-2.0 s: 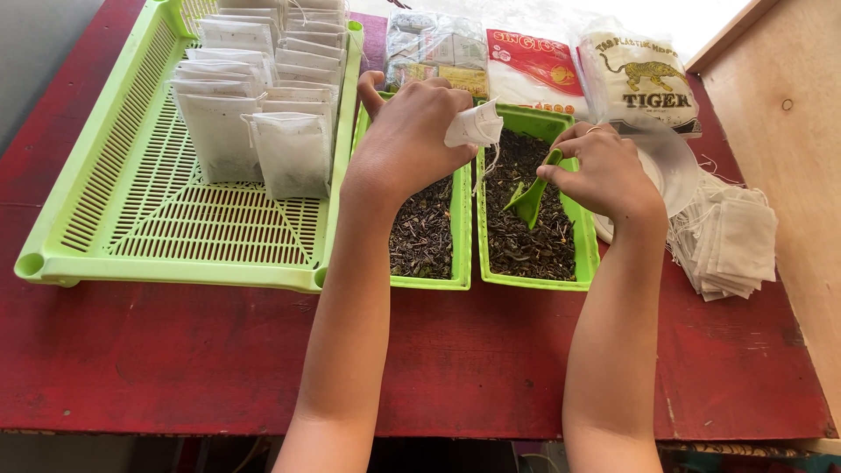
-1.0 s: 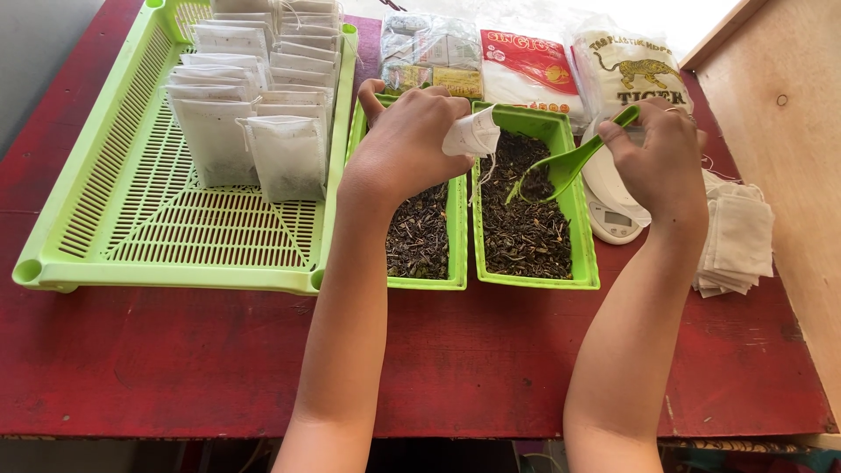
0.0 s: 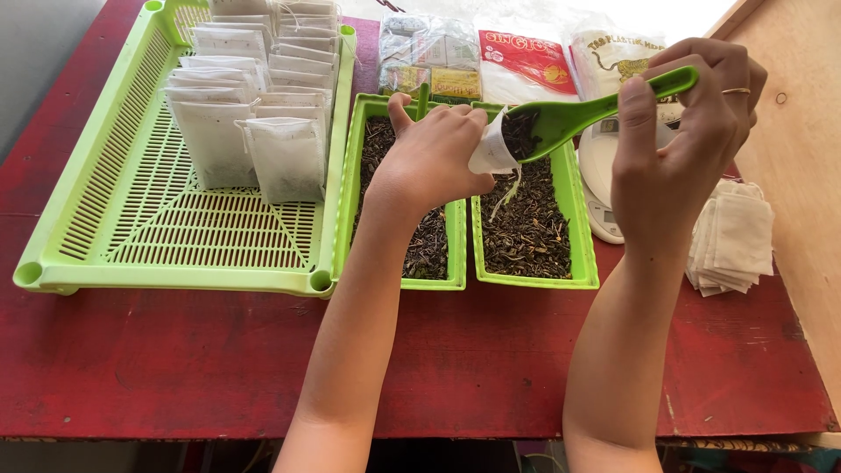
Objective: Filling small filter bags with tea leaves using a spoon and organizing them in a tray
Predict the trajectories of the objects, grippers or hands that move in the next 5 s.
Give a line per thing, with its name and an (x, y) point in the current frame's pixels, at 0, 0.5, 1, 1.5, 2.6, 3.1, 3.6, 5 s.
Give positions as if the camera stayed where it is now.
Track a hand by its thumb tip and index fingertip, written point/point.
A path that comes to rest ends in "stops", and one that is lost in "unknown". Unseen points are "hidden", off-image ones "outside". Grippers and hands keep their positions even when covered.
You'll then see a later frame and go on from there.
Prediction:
white drawstring filter bag: (491, 148) (485, 130) (467, 108) (455, 88) (525, 89) (542, 74) (510, 102) (560, 68)
green plastic spoon: (587, 113) (564, 96) (617, 67) (541, 178) (539, 201) stops
left hand: (491, 183)/(480, 146) (488, 154)/(481, 139) (479, 127)/(460, 125) (468, 112)/(447, 97) (508, 151)/(494, 115) (495, 132)/(492, 135) (509, 149)/(485, 93) (501, 124)/(495, 148)
right hand: (639, 76)/(639, 94) (603, 90)/(599, 100) (687, 68)/(673, 72) (559, 159)/(578, 155) (538, 121)/(537, 108) (530, 127)/(534, 109) (536, 126)/(554, 112) (520, 142)/(526, 130)

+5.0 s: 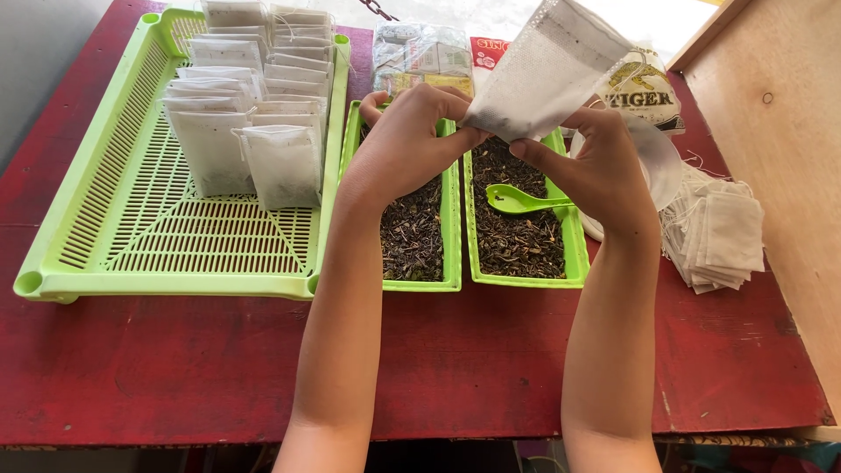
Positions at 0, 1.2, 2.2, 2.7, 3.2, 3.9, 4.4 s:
white drawstring filter bag: (544, 74) (502, 161) (497, 157) (497, 163) (488, 148) (495, 154) (498, 143)
left hand: (489, 128)/(485, 151) (502, 131)/(496, 133) (495, 131)/(497, 135) (514, 124)/(499, 120) (487, 113)/(488, 115) (497, 120)/(491, 125) (540, 176)/(518, 101)
right hand: (508, 146)/(514, 134) (521, 132)/(527, 128) (514, 140)/(512, 122) (512, 125)/(528, 131) (520, 132)/(519, 125) (520, 135)/(537, 126) (527, 131)/(534, 125)

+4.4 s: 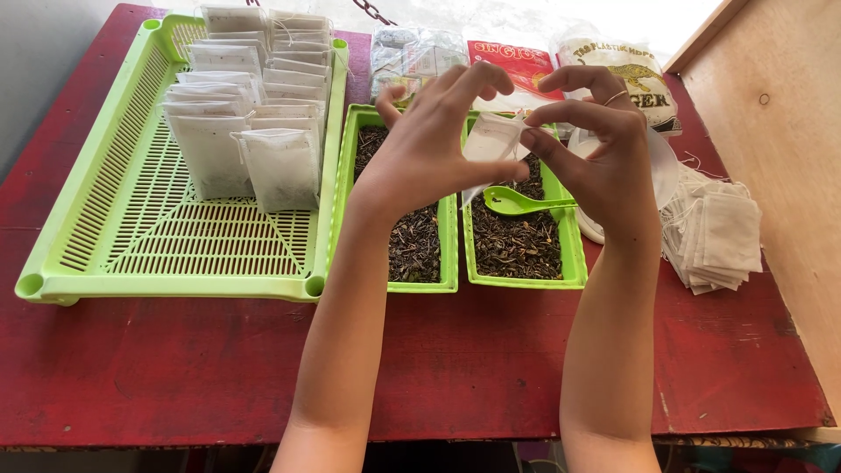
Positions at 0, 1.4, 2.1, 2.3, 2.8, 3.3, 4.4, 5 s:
white drawstring filter bag: (491, 145) (484, 133) (487, 134) (487, 133) (487, 134) (485, 138) (487, 146) (471, 166)
green plastic spoon: (526, 202) (526, 203) (519, 182) (535, 161) (523, 190) (546, 167) (528, 182) (573, 163)
left hand: (533, 177)/(510, 103) (444, 155)/(460, 143) (450, 158)/(460, 147) (456, 157)/(464, 148) (460, 158)/(468, 132) (452, 159)/(461, 138) (451, 166)/(461, 152) (422, 180)/(433, 182)
right hand: (520, 133)/(527, 126) (565, 213)/(556, 204) (535, 155)/(549, 145) (553, 138)/(560, 134) (536, 164)/(537, 169) (566, 147)/(569, 145) (546, 160)/(546, 163) (610, 133)/(611, 134)

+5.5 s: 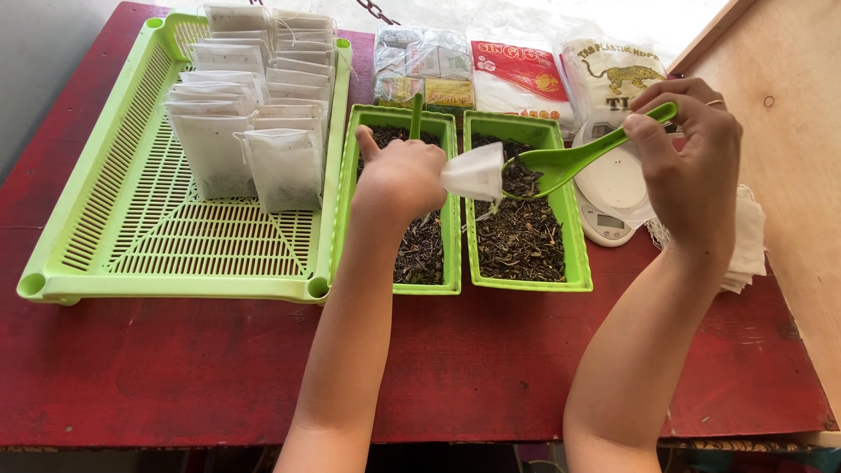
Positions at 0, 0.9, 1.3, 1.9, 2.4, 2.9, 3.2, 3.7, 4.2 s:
white drawstring filter bag: (473, 173) (469, 94) (472, 98) (509, 105) (518, 124) (526, 81) (528, 79) (524, 85) (540, 70)
green plastic spoon: (581, 155) (600, 108) (532, 199) (524, 206) stops
left hand: (419, 179)/(434, 184) (464, 131)/(448, 129) (463, 133)/(447, 130) (511, 144)/(487, 145) (506, 180)/(478, 155) (507, 157)/(468, 147) (491, 139)/(497, 142) (515, 146)/(496, 140) (513, 155)/(492, 117)
right hand: (634, 118)/(623, 127) (670, 87)/(664, 91) (552, 174)/(594, 195) (514, 128)/(515, 108) (554, 117)/(561, 109) (523, 142)/(527, 141) (524, 137)/(528, 126) (523, 143)/(524, 133) (535, 126)/(534, 104)

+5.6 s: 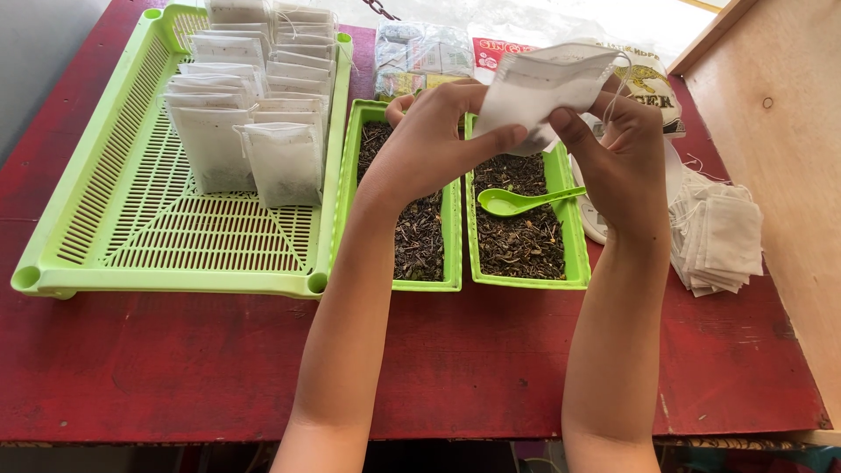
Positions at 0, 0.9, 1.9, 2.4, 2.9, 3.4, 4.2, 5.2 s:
white drawstring filter bag: (541, 97) (530, 134) (525, 162) (513, 150) (520, 155) (507, 158) (499, 141) (504, 138)
green plastic spoon: (524, 201) (524, 201) (524, 201) (524, 201) (524, 201) (524, 201) (524, 201) (517, 182)
left hand: (529, 131)/(513, 129) (538, 126)/(528, 126) (522, 122)/(512, 121) (507, 114)/(502, 114) (543, 140)/(510, 112) (536, 125)/(509, 122) (465, 161)/(471, 145) (466, 148)/(480, 142)
right hand: (548, 109)/(540, 101) (563, 110)/(562, 100) (543, 123)/(551, 124) (575, 107)/(542, 106) (544, 125)/(557, 124) (533, 127)/(543, 122) (571, 141)/(576, 137) (536, 160)/(540, 157)

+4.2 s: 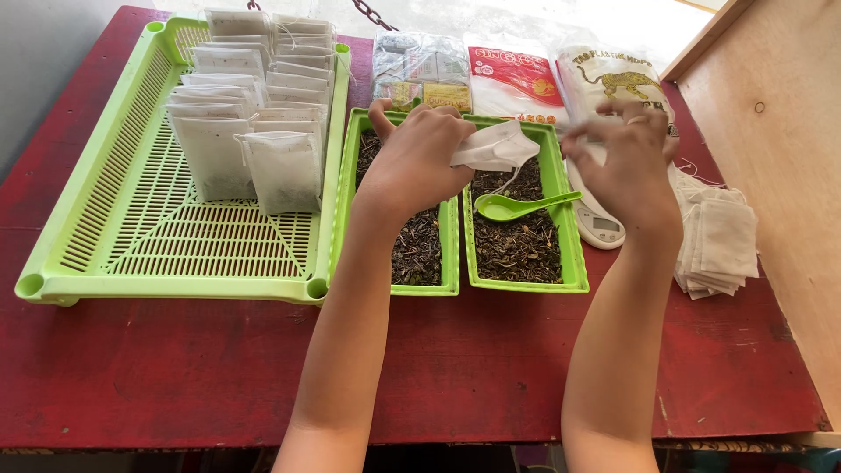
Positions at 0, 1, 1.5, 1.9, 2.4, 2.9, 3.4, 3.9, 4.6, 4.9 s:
white drawstring filter bag: (494, 147) (498, 145) (500, 145) (499, 146) (489, 145) (481, 154) (487, 126) (467, 100) (481, 104) (499, 111)
green plastic spoon: (522, 206) (512, 188) (514, 180) (522, 185) (552, 169) (585, 135) (571, 101) (554, 146) (515, 215) (515, 215)
left hand: (461, 168)/(467, 152) (461, 155)/(475, 149) (464, 156)/(478, 144) (464, 154)/(476, 147) (460, 165)/(455, 167) (443, 176)/(450, 178) (489, 154)/(474, 166) (456, 133)/(445, 136) (476, 135)/(465, 137) (510, 158)/(475, 140)
right hand: (565, 147)/(569, 143) (531, 165)/(535, 163) (539, 158)/(539, 152) (538, 164)/(541, 162) (578, 138)/(582, 139) (647, 100)/(638, 111) (612, 104)/(609, 104) (585, 121)/(610, 116) (531, 173)/(540, 162) (516, 118)/(523, 112)

